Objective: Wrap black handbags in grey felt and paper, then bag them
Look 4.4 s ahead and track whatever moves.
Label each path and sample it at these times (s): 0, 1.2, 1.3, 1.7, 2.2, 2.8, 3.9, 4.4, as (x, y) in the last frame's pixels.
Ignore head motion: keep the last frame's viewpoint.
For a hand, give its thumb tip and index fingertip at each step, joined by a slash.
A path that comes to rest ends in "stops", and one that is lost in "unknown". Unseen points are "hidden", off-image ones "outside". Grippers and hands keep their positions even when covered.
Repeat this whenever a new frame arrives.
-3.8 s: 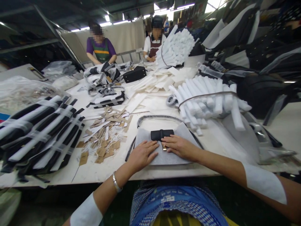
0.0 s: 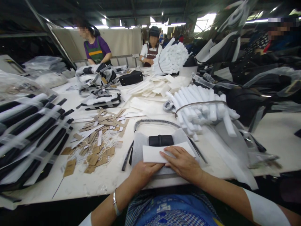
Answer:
white foam strip: (227, 119) (227, 119) (230, 120) (238, 161) (178, 174) (177, 175) hidden hidden
left hand: (157, 168)/(165, 164) (156, 165)/(169, 155) (156, 165)/(169, 155) (155, 164)/(169, 154) (161, 164)/(170, 152) (160, 165)/(171, 156) (169, 165)/(178, 155) (170, 167)/(179, 154)
right hand: (167, 163)/(161, 153) (227, 127)/(234, 113) (232, 132)/(237, 118) (261, 191)/(249, 175) (213, 179)/(201, 171) (195, 169)/(189, 160) (198, 168)/(198, 161) (197, 165)/(197, 164)

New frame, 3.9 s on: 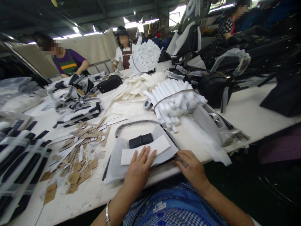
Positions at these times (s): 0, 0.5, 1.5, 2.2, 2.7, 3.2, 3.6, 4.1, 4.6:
black handbag in grey felt: (142, 150) (142, 149) (142, 150) (144, 149) (141, 151) (136, 152) (136, 153) (133, 154) (129, 153)
folded white paper pad: (146, 151) (145, 151) (145, 152) (145, 151) (142, 152) (136, 153) (134, 154) (132, 154) (126, 155)
thin translucent wrapping strip: hidden hidden hidden hidden hidden hidden hidden (199, 137) (181, 153)
left hand: (150, 163)/(156, 151) (151, 165)/(156, 150) (155, 163)/(157, 152) (152, 162)/(161, 150) (153, 161)/(157, 150) (150, 164)/(151, 150) (142, 161)/(149, 150) (142, 161)/(148, 151) (138, 158)/(140, 146)
right hand: (175, 159)/(174, 153) (175, 157)/(175, 155) (172, 158)/(162, 153) (183, 162)/(177, 150) (179, 161)/(173, 156) (171, 157)/(169, 153) (180, 154)/(176, 151) (201, 135)/(200, 137) (181, 169)/(180, 170)

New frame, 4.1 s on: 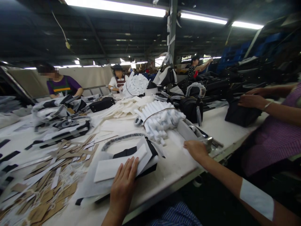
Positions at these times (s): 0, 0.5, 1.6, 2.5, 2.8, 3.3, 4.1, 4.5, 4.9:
black handbag in grey felt: (122, 166) (118, 165) (117, 162) (119, 173) stops
folded white paper pad: (121, 166) (115, 166) (113, 164) (117, 178) (119, 178) (118, 175) stops
thin translucent wrapping strip: (184, 148) (169, 162) (152, 199) (132, 146) (130, 143) (131, 156) (140, 179) (142, 180) (144, 178)
left hand: (131, 174)/(138, 160) (127, 170)/(129, 155) (125, 170)/(128, 154) (129, 185)/(136, 173) (130, 187)/(136, 174) (130, 185)/(135, 172) (132, 186)/(136, 172) (134, 188)/(138, 173) (133, 187)/(138, 174)
right hand: (185, 145)/(186, 148) (170, 179)/(169, 181) (139, 151)/(137, 150) (126, 149)/(134, 147) (129, 143)/(132, 144) (134, 154)/(131, 153) (150, 181)/(139, 179) (154, 190)/(145, 192) (129, 161)/(124, 155)

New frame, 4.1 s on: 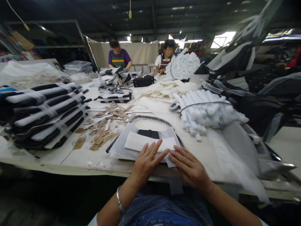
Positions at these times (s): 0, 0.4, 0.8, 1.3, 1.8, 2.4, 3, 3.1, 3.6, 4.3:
thin translucent wrapping strip: (169, 157) (171, 159) (172, 158) (171, 158) (173, 172) (174, 193) (170, 162) (169, 162) (171, 174) (171, 178)
left hand: (160, 159)/(167, 150) (162, 161)/(169, 152) (162, 160)/(168, 152) (162, 160)/(168, 152) (160, 159)/(169, 151) (161, 159)/(169, 151) (159, 160)/(168, 149) (164, 169)/(169, 149) (162, 161)/(172, 156) (163, 163)/(171, 155)
right hand: (178, 164)/(169, 157) (182, 174)/(173, 170) (161, 138)/(157, 130) (166, 141)/(162, 142) (181, 191)/(173, 179) (181, 213)/(172, 204) (179, 163)/(172, 161) (178, 165)/(172, 163) (181, 175)/(174, 170) (179, 182)/(172, 174)

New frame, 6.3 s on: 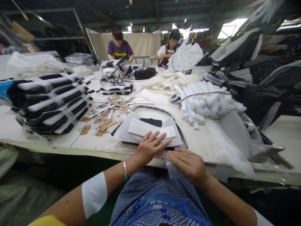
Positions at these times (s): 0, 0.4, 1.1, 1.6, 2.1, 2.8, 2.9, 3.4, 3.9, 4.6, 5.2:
thin translucent wrapping strip: (173, 165) (173, 145) (170, 156) (168, 140) (167, 137) (167, 134) stops
piece of clear tape: hidden hidden hidden hidden hidden hidden hidden hidden hidden (276, 158) (197, 138)
left hand: (162, 147)/(170, 141) (161, 147)/(168, 141) (160, 149)/(167, 144) (160, 148)/(165, 145) (160, 147)/(166, 142) (161, 148)/(167, 140) stops
right hand: (176, 162)/(166, 158) (179, 144)/(168, 139) (176, 155)/(167, 152) (174, 135)/(165, 136) (165, 131)/(166, 130) (166, 125)/(166, 123) (169, 124)/(169, 123) (257, 125)/(261, 132) unknown

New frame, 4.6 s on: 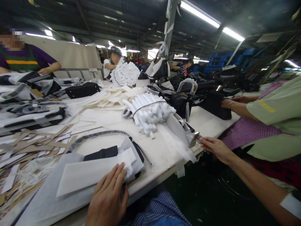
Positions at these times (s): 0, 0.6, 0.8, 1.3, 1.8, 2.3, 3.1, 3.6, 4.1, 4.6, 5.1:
black handbag in grey felt: (94, 171) (94, 171) (94, 171) (94, 171) (94, 171) (94, 171) (94, 171) (94, 171) (97, 170) (102, 164) (103, 161)
folded white paper pad: (97, 171) (102, 169) (102, 169) (105, 169) (108, 167) (106, 168) (106, 167) (103, 168) (101, 166) (107, 162) (109, 158)
piece of clear tape: (198, 141) (153, 157) (122, 161) (122, 160) (123, 158) (123, 153) (123, 157) hidden hidden hidden hidden
left hand: (125, 185)/(128, 169) (122, 187)/(127, 171) (122, 188)/(127, 170) (123, 190)/(127, 170) (130, 186)/(128, 170) (128, 180)/(127, 170) (122, 189)/(128, 168) (121, 187)/(128, 169) (104, 196)/(109, 171) (78, 195)/(91, 175) (82, 195)/(91, 175)
right hand: (199, 140)/(199, 141) (153, 156)/(154, 158) (125, 161)/(127, 163) (123, 159)/(123, 159) (121, 160)/(121, 151) (121, 153)/(122, 147) (118, 159)/(112, 146) (117, 146)/(114, 144) (130, 184)/(117, 166) (131, 173)/(122, 170) (106, 197)/(109, 184)

